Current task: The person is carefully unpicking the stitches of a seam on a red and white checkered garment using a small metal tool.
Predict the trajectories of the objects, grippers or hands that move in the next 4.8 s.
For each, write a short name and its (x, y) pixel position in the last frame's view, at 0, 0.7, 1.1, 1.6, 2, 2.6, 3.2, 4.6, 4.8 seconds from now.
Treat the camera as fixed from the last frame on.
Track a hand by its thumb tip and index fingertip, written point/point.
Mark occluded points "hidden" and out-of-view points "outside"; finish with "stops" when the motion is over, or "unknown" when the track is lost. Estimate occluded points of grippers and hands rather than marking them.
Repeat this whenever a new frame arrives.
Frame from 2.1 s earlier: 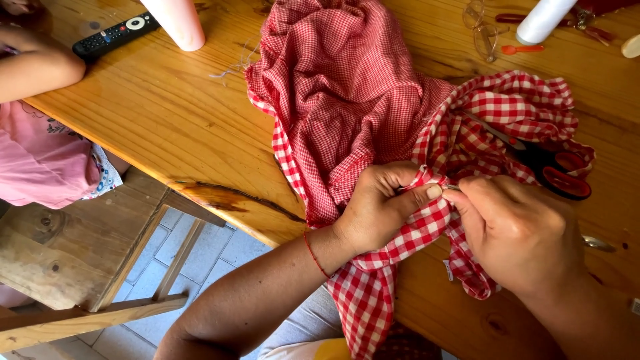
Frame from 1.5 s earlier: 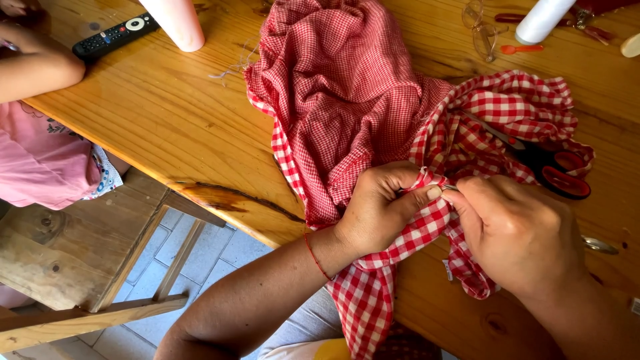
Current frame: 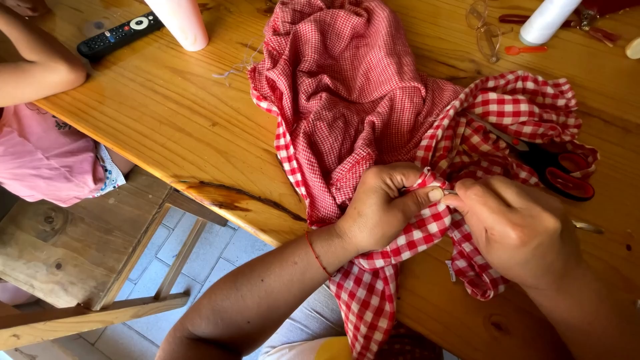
small metal seam-picking tool: (450, 191) (473, 179) (459, 188) (460, 186) (484, 199) (480, 196) (482, 200) (451, 188) (450, 188)
left hand: (443, 192)/(445, 199) (445, 191)/(448, 195) (445, 189)/(448, 195) (444, 193)/(453, 187) (448, 195)/(448, 195) (439, 191)/(444, 195) (446, 192)/(427, 204) (443, 188)/(427, 197) (443, 187)/(425, 198)
right hand: (442, 199)/(465, 202) (476, 185)/(477, 180) (456, 192)/(465, 188) (456, 191)/(474, 198) (454, 192)/(457, 183) (460, 192)/(457, 187) (457, 194)/(453, 188) (459, 194)/(464, 200) (457, 197)/(465, 202)

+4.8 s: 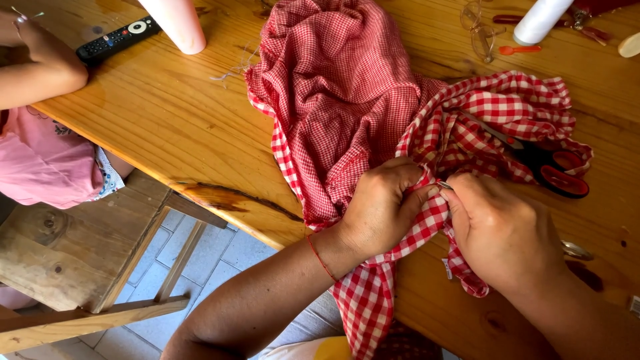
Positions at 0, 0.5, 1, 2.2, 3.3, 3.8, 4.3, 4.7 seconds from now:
small metal seam-picking tool: (445, 186) (441, 184) (441, 187) (446, 184) (481, 186) (446, 182) stops
left hand: (437, 185)/(420, 196) (438, 186)/(416, 200) (426, 193)/(425, 192) (435, 184)/(431, 195) (429, 188)/(425, 204) (432, 182)/(399, 197) stops
right hand: (452, 195)/(460, 199) (459, 191)/(458, 198) (466, 201)/(461, 204) (456, 190)/(450, 191) (460, 189)/(451, 190) (471, 191)/(454, 180) (457, 190)/(458, 187) (455, 190)/(458, 185)

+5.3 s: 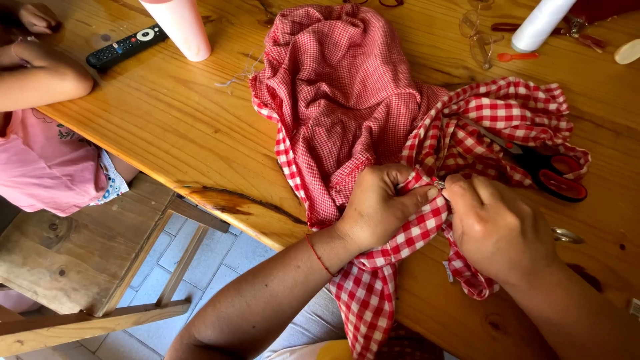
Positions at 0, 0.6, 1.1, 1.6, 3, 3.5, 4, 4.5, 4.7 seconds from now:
small metal seam-picking tool: (441, 184) (441, 187) (442, 187) (488, 180) (485, 194) (466, 191) (448, 188) stops
left hand: (437, 188)/(411, 206) (440, 194)/(423, 202) (437, 193)/(427, 197) (440, 188)/(422, 203) (430, 194)/(436, 205) (442, 192)/(435, 199) (434, 185)/(421, 202) (436, 187)/(428, 198) (436, 187)/(427, 197)
right hand: (461, 189)/(457, 189) (464, 197)/(453, 191) (446, 192)/(449, 191) (466, 184)/(461, 181) (455, 192)/(449, 191) (484, 186)/(495, 122) (469, 199)/(463, 199) (457, 196)/(463, 199) (457, 196)/(464, 200)

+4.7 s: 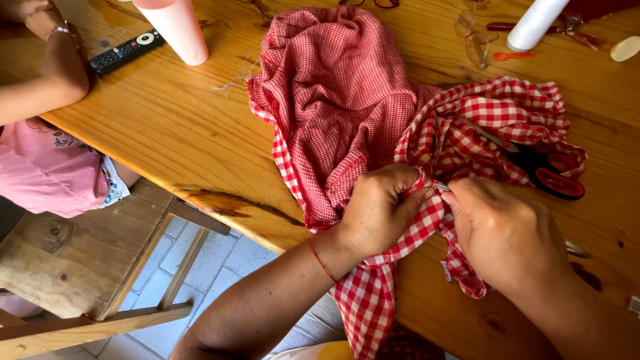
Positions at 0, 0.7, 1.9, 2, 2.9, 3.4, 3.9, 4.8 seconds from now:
left hand: (432, 187)/(423, 197) (432, 187)/(424, 196) (436, 191)/(443, 186) (437, 193)/(444, 188) (438, 193)/(444, 189) (435, 186)/(437, 194) (437, 189)/(434, 197) (438, 195)/(439, 195)

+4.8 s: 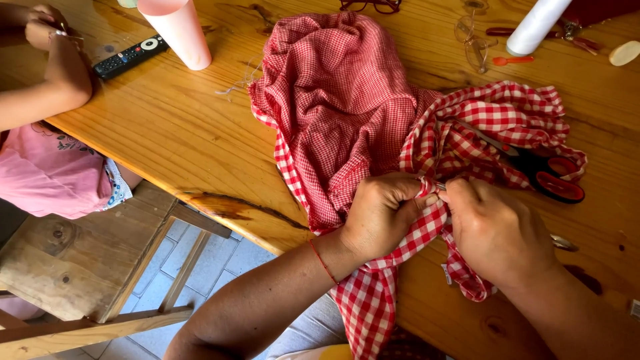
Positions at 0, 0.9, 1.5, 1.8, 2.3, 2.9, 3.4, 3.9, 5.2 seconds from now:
small metal seam-picking tool: (441, 186) (443, 187) (440, 183) (440, 183) (435, 183) (437, 183) (455, 174) (472, 186) (443, 186)
left hand: (439, 198)/(439, 199) (426, 185)/(423, 205) (427, 192)/(442, 190) (421, 194)/(441, 190) (432, 189)/(425, 200) (432, 188)/(431, 201) (427, 182)/(433, 188) (443, 191)/(421, 207) (431, 188)/(417, 200)
right hand: (457, 200)/(463, 208) (460, 197)/(448, 191) (454, 194)/(459, 202) (450, 195)/(458, 202) (459, 197)/(446, 187) (466, 201)/(456, 199) (460, 187)/(464, 184) (454, 188)/(448, 182) (448, 192)/(460, 198)

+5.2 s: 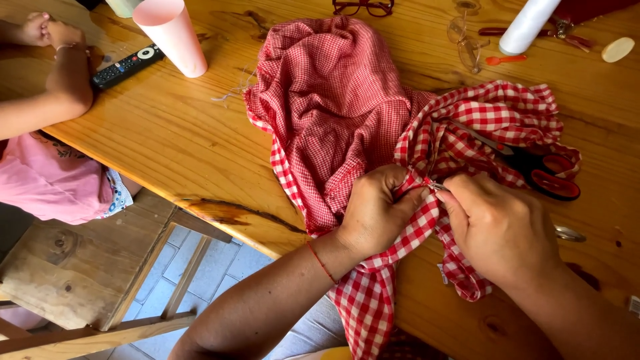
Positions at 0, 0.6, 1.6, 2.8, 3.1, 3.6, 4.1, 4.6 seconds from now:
small metal seam-picking tool: (438, 186) (438, 185) (439, 184) (436, 184) (437, 184) (436, 184) (445, 180) (471, 191)
left hand: (426, 189)/(413, 200) (428, 189)/(410, 202) (428, 185)/(417, 198) (430, 188)/(423, 199) (432, 190)/(428, 198) (431, 190)/(433, 195) (434, 188)/(417, 207) (437, 193)/(437, 190)
right hand: (443, 192)/(456, 198) (442, 192)/(456, 197) (448, 196)/(451, 191) (445, 194)/(448, 189) (447, 196)/(447, 185) (444, 193)/(448, 187) (449, 188)/(451, 181) (445, 189)/(445, 181)

